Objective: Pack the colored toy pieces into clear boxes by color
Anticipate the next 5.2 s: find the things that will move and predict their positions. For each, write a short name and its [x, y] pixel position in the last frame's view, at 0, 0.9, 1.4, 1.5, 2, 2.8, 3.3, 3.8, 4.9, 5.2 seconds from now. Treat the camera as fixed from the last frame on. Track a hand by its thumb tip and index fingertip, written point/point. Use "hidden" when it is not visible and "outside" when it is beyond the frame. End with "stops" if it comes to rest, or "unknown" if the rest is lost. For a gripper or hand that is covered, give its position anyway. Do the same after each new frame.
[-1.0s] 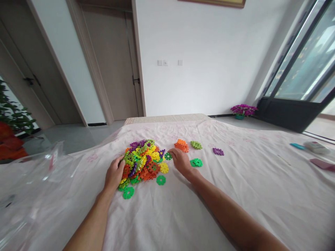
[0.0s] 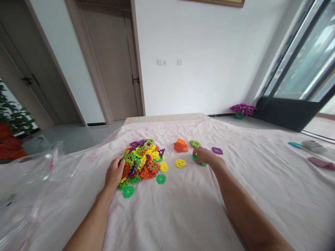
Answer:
green snowflake disc: [161, 179] [161, 179] [187, 158] [193, 158] [194, 158] stops
yellow snowflake disc: [164, 167] [164, 167] [164, 167] [164, 167] [164, 167] [164, 163] [179, 159] hidden hidden [180, 161]
orange snowflake disc: hidden hidden hidden hidden hidden [153, 168] [153, 168] [153, 168] [161, 153] [181, 143]
right hand: [199, 162]/[194, 156] [163, 183]/[162, 176] [189, 154]/[188, 155] [194, 154]/[192, 155] [191, 155]/[189, 156] [167, 164]/[169, 162] [180, 158]/[182, 157] [172, 159]/[171, 156] [169, 155]/[167, 156] [187, 145]/[186, 144]

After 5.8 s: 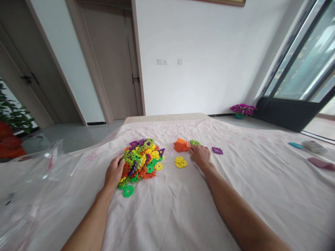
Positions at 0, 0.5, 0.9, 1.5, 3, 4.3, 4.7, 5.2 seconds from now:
small yellow snowflake piece: [159, 166] [159, 166] [158, 165] [172, 160] [178, 160] stops
green snowflake disc: [150, 168] [150, 168] [150, 168] [150, 168] [151, 167] [198, 158] stops
orange snowflake disc: hidden hidden hidden hidden [145, 176] [145, 176] [145, 176] [155, 162]
right hand: [190, 149]/[191, 151] [177, 153]/[176, 155] [157, 169]/[161, 166] [175, 156]/[174, 158] [153, 171]/[154, 173] [174, 160]/[172, 160] [147, 185]/[148, 177] [161, 161]/[159, 160]

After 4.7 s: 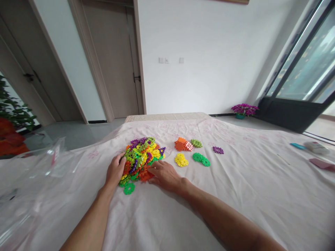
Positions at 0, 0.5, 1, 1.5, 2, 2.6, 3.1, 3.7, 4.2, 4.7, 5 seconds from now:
orange snowflake disc: [146, 174] [156, 160] [178, 145] [178, 145] [178, 145] hidden hidden hidden hidden hidden hidden
orange toothed ring: hidden hidden [161, 164] [161, 165] [165, 151] [174, 146] stops
purple triangular piece: [162, 150] [162, 150] [162, 150] [162, 150] [162, 150] [162, 150] [162, 150] [169, 146] [212, 141] [214, 145] [216, 149]
right hand: [148, 182]/[149, 175] [162, 159]/[159, 158] [184, 147]/[181, 145] [163, 170]/[160, 160] [170, 152]/[168, 153] [180, 147]/[179, 145] [164, 159]/[162, 153] [174, 147]/[172, 148] [218, 144]/[217, 143] [213, 141]/[210, 140] [174, 150]/[172, 149]

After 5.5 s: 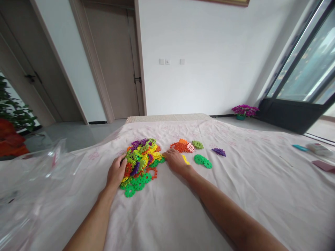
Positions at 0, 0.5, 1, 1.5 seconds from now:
small yellow snowflake piece: [163, 155] [176, 150] [178, 154] [181, 159]
right hand: [166, 158]/[163, 159] [179, 148]/[176, 146] [173, 156]/[171, 155] [157, 161]/[155, 157]

